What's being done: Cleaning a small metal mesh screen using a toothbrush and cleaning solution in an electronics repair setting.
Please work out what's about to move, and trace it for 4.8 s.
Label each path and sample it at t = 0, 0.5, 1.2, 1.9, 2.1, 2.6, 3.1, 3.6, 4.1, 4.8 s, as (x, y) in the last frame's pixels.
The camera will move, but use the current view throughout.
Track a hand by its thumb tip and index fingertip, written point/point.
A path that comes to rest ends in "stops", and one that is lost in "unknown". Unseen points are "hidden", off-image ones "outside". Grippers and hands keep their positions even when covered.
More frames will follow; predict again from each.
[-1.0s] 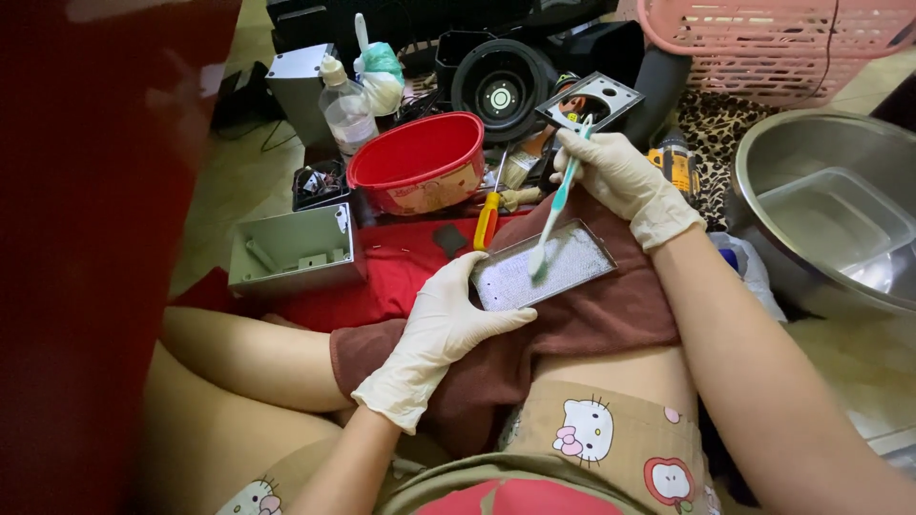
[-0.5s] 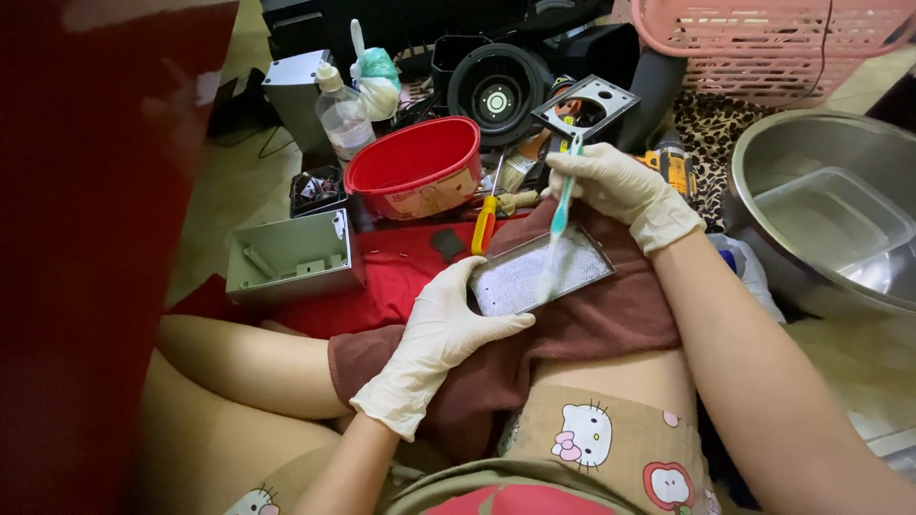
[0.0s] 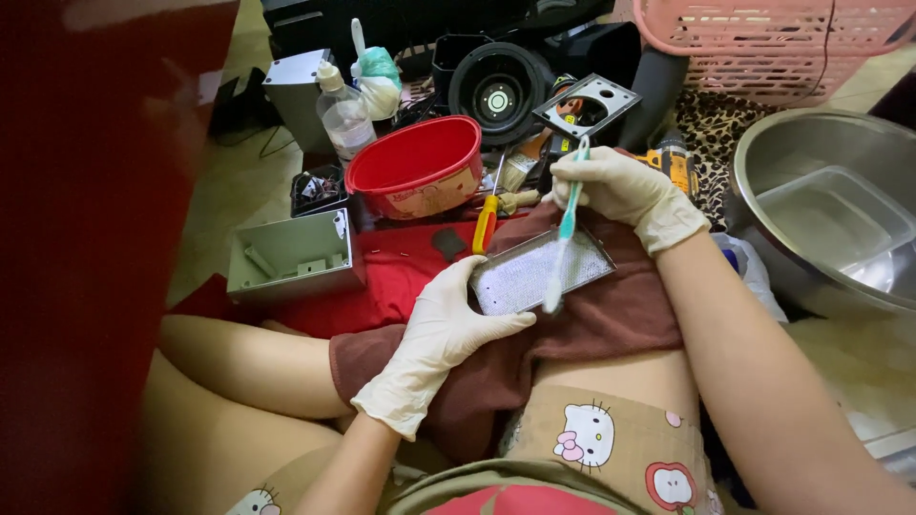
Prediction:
teal and white toothbrush: (568, 223) (569, 213) (594, 194) (598, 188) (602, 190) (600, 182) (605, 189) (610, 193) (611, 182) (601, 176)
rectangular metal mesh screen: (542, 272) (539, 271) (534, 267) (535, 268) (538, 268) (538, 268) (538, 267) (537, 267) (535, 267) (516, 263)
left hand: (541, 324)/(495, 263) (537, 321)/(491, 262) (540, 321)/(493, 259) (541, 320)/(492, 258) (537, 321)/(491, 259) (540, 321)/(493, 259) (542, 321)/(493, 258) (529, 324)/(487, 260) (526, 326)/(486, 262) (514, 311)/(467, 264)
right hand: (559, 165)/(564, 187) (551, 155)/(563, 169) (586, 124)/(598, 144) (594, 116)/(608, 138) (594, 115)/(606, 140) (610, 115)/(617, 132) (600, 115)/(615, 134) (601, 117)/(620, 154) (615, 110)/(625, 140) (630, 110)/(630, 129)

